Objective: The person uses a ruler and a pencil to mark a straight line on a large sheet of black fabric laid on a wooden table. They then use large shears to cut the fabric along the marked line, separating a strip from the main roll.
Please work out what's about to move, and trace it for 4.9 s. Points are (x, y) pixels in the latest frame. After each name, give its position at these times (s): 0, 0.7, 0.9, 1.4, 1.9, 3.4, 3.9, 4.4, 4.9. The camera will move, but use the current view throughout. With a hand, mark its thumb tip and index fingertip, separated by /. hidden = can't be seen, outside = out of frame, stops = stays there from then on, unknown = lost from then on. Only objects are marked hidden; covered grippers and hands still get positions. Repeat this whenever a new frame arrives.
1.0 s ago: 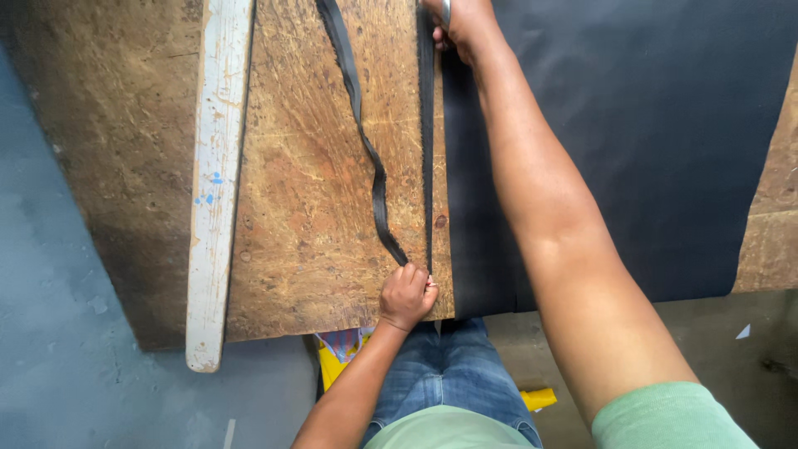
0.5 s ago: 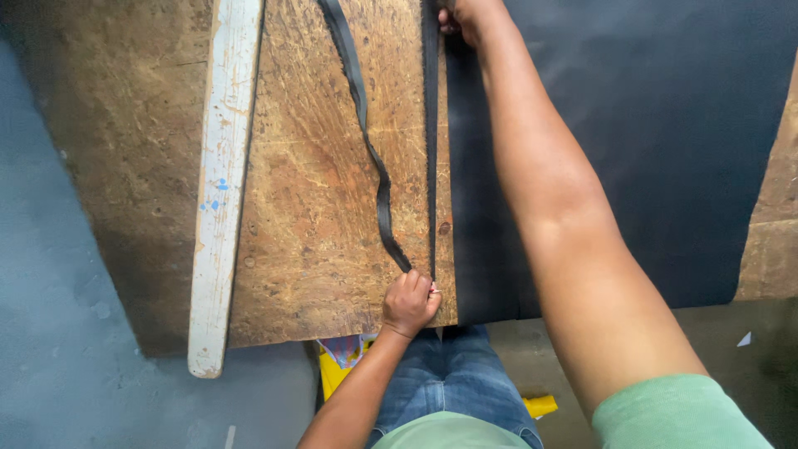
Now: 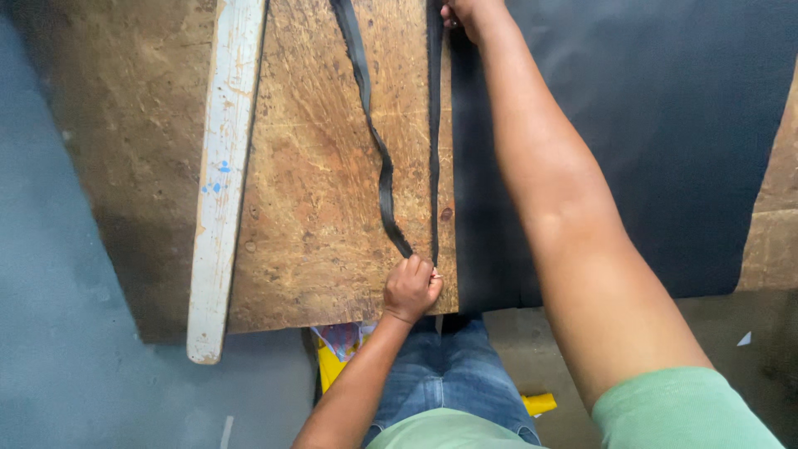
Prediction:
large metal shears: hidden (537, 315) (645, 294) (676, 297) (679, 296) (664, 278) (682, 304) (704, 281) (797, 251)
narrow black fabric strip: (401, 200) (405, 204) (414, 217) (412, 242) (401, 235) (412, 305) stops
left hand: (433, 281)/(428, 281) (436, 272)/(431, 272) (441, 273)/(434, 272) (433, 280)/(426, 278) (428, 297)/(415, 302) (451, 350)/(443, 326) (496, 338)/(490, 306) (502, 328)/(487, 304) (480, 310)/(480, 297)

